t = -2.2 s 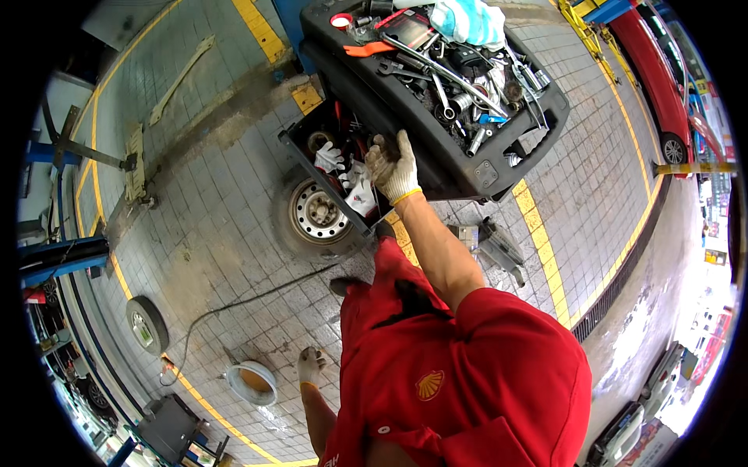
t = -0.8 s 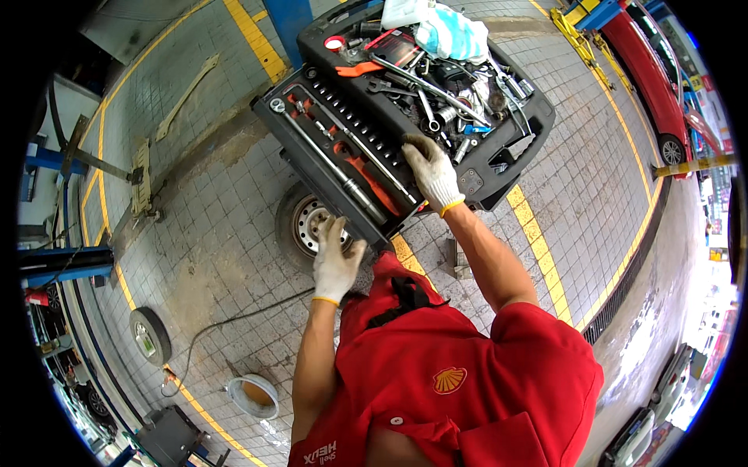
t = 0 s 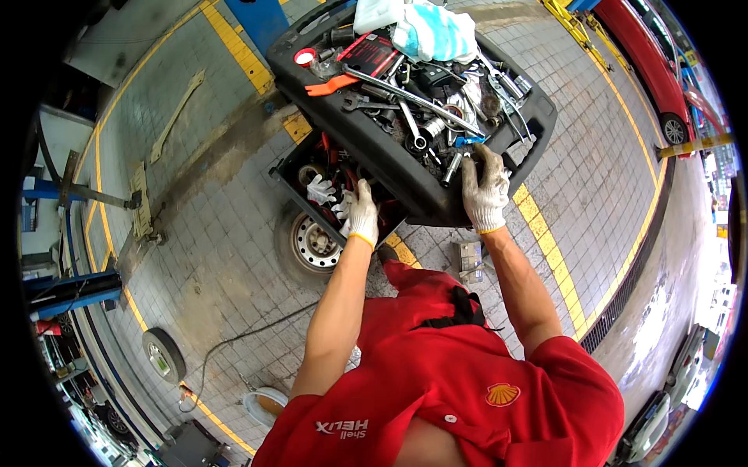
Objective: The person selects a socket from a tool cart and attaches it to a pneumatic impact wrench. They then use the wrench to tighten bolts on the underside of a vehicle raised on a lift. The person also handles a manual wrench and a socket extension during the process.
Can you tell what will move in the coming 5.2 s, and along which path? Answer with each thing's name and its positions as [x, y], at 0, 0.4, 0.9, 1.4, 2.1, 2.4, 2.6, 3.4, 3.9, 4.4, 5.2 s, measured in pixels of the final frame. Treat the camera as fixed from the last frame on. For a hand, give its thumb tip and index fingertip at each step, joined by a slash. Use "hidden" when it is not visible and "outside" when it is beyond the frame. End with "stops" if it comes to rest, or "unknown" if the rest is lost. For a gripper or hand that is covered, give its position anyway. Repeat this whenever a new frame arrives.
drawer with small sockets and bits: hidden hidden [323, 190] [309, 219] [309, 215] [317, 215] [309, 213] hidden hidden hidden hidden
left hand: [362, 179]/[363, 181] [375, 173]/[395, 172] [311, 239]/[332, 239] [282, 293]/[287, 287] [283, 292]/[292, 286] [284, 291]/[299, 288] [287, 289]/[301, 284] [377, 181]/[396, 182] [373, 183]/[396, 187] [320, 262]/[315, 268] [275, 223]/[259, 215]
right hand: [470, 162]/[481, 144] [468, 162]/[476, 146] [467, 163]/[474, 146] [474, 180]/[479, 164] [482, 174]/[484, 161] [478, 165]/[483, 155] [471, 163]/[476, 151] [469, 159]/[476, 146] stops

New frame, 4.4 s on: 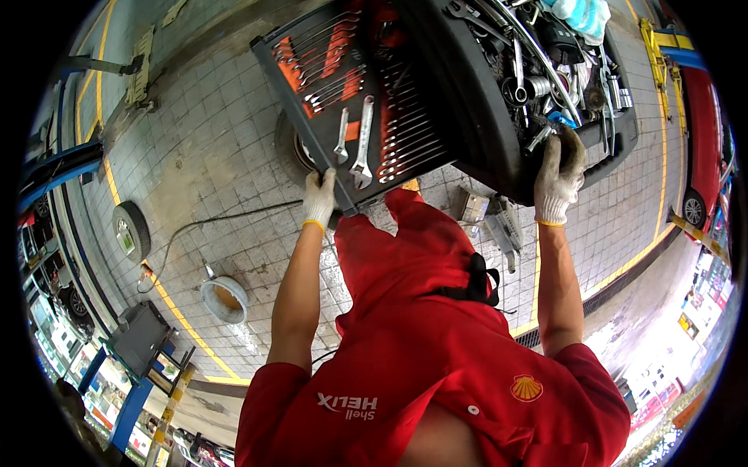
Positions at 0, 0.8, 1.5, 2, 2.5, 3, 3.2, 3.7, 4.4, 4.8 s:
silver combination wrench: hidden hidden hidden [290, 61] [279, 61] [230, 126] [218, 162] [276, 122] [290, 60] [297, 57]
left hand: [330, 168]/[321, 171] [293, 110]/[275, 95] [266, 76]/[263, 70] [261, 70]/[260, 70] [242, 77]/[245, 77] [187, 222]/[196, 206] [183, 268]/[192, 253] [222, 166]/[231, 156] [253, 80]/[256, 71] [261, 75]/[259, 64]

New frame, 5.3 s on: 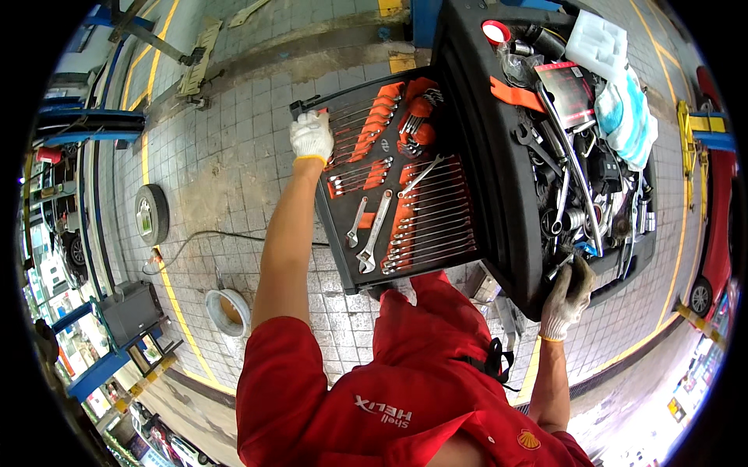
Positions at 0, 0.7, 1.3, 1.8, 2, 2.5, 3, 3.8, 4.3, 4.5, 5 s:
silver combination wrench: hidden hidden [353, 131] [316, 256] [311, 308] [331, 382] [321, 374] [336, 400] [367, 416] [365, 409] [354, 402]
left hand: [326, 126]/[323, 120] [322, 117]/[320, 116] [342, 147]/[333, 142] [308, 297]/[301, 294] [285, 333]/[289, 333] [328, 371]/[329, 369] [316, 370]/[311, 363] [304, 390]/[315, 394] [344, 401]/[353, 403] [345, 394]/[354, 397] [336, 386]/[345, 390]
right hand: [570, 268]/[578, 259] [573, 262]/[580, 252] [575, 267]/[583, 257] [570, 258]/[579, 251] [571, 255]/[579, 251] [576, 252]/[581, 247] [578, 253]/[582, 246] [488, 205]/[471, 209] [514, 185]/[511, 189] [509, 196]/[498, 208] [403, 258]/[397, 276]

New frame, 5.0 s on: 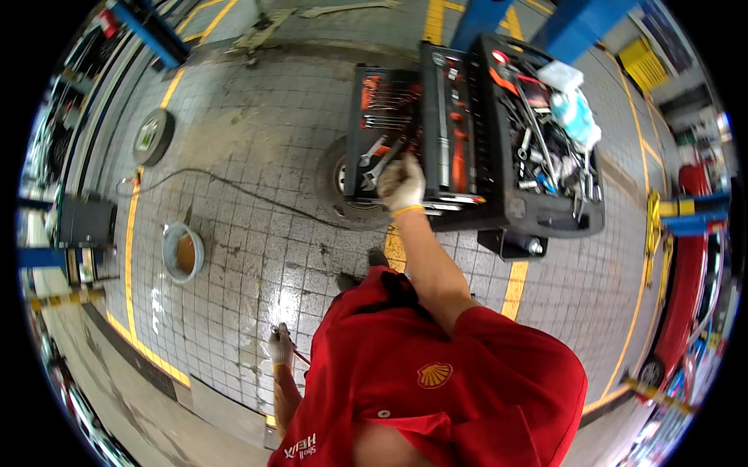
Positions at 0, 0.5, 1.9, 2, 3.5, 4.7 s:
drawer with large ratchets and sockets: [450, 123] [422, 125] [422, 125] [422, 125] [422, 125] hidden
silver combination wrench: [293, 349] [292, 367] [300, 362] [300, 363] hidden hidden
left hand: [281, 322]/[288, 333] [286, 347]/[291, 358] [294, 340]/[299, 353] [294, 341]/[300, 353] [313, 372]/[327, 378] [260, 400]/[270, 400]
right hand: [412, 157]/[403, 169] [313, 222]/[321, 205] [381, 216]/[382, 213] [381, 215]/[383, 212] [347, 255]/[354, 252] [184, 334]/[188, 324]

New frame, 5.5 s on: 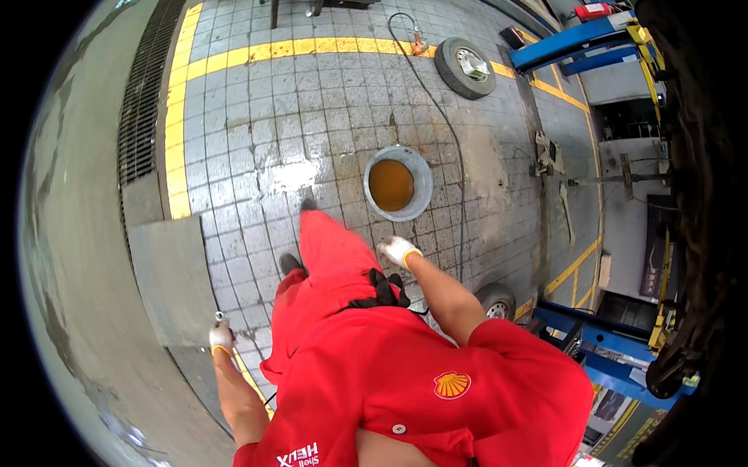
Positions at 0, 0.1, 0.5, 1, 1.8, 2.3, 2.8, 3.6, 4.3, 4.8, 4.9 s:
silver combination wrench: [226, 334] [203, 302] [216, 180] [241, 88] [358, 2] outside [415, 22] [409, 30] [479, 5] [517, 6] [525, 9]
chrome deep socket: hidden hidden hidden hidden hidden hidden hidden [475, 63] [505, 31] [552, 27] [559, 32]
orange and grey pneumatic impact wrench: [418, 44] [418, 44] [418, 44] [418, 44] [418, 44] [418, 44] [418, 44] [419, 50] [488, 15] [530, 21] [537, 24]
left hand: [225, 315]/[228, 320] [205, 284]/[206, 288] [227, 167]/[226, 177] [254, 84]/[248, 92] [363, 2]/[360, 6] outside/[403, 0] [420, 25]/[418, 28] [414, 41]/[410, 41] [482, 10]/[483, 10] [519, 10]/[522, 11] [525, 12]/[528, 13]
right hand: [378, 246]/[384, 243] [373, 240]/[377, 239] [372, 136]/[376, 140] [389, 87]/[393, 96] [467, 56]/[463, 64] [479, 47]/[480, 57] [476, 57]/[480, 62] [474, 63]/[478, 66] [511, 33]/[509, 36] [558, 28]/[558, 36] [566, 32]/[565, 41]

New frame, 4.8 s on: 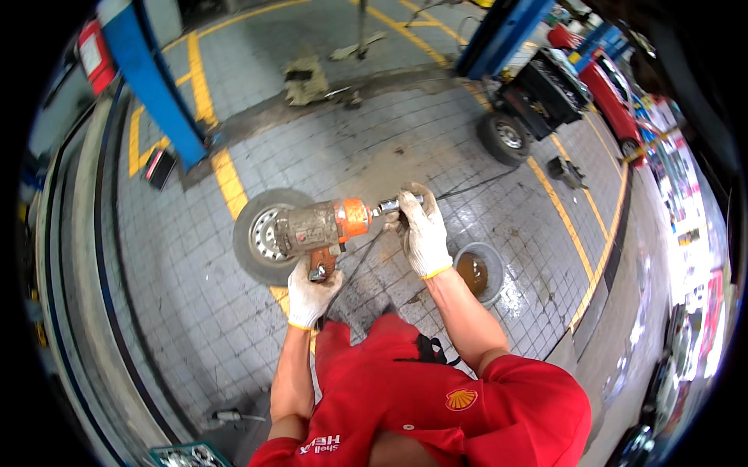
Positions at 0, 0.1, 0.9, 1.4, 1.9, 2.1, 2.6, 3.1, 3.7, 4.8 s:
silver combination wrench: [316, 274] [332, 264] [473, 252] [538, 236] [584, 211] [606, 189] [680, 139] hidden hidden [635, 29]
chrome deep socket: [393, 205] [431, 197] [596, 241] [617, 193] [673, 163] [697, 151] [698, 110] [695, 74] [689, 67] [687, 63]
orange and grey pneumatic impact wrench: [321, 230] [339, 219] [492, 202] [556, 183] [627, 208] [661, 200] [699, 148] [713, 127] [705, 121] [715, 120]
left hand: [337, 271]/[321, 260] [359, 266]/[343, 254] [491, 269]/[489, 243] [553, 242]/[547, 217] [615, 255]/[633, 230] [638, 235]/[652, 203] [673, 135]/[675, 123] [645, 20]/[634, 22] [644, 23]/[631, 17] [644, 40]/[637, 36]
right hand: [407, 195]/[407, 186] [448, 190]/[445, 182] [597, 239]/[601, 223] [570, 255]/[620, 226] [620, 249]/[652, 210] [642, 216]/[676, 196] [689, 148]/[693, 139] [712, 136]/[706, 122] [708, 128]/[699, 121] [714, 127]/[707, 106]

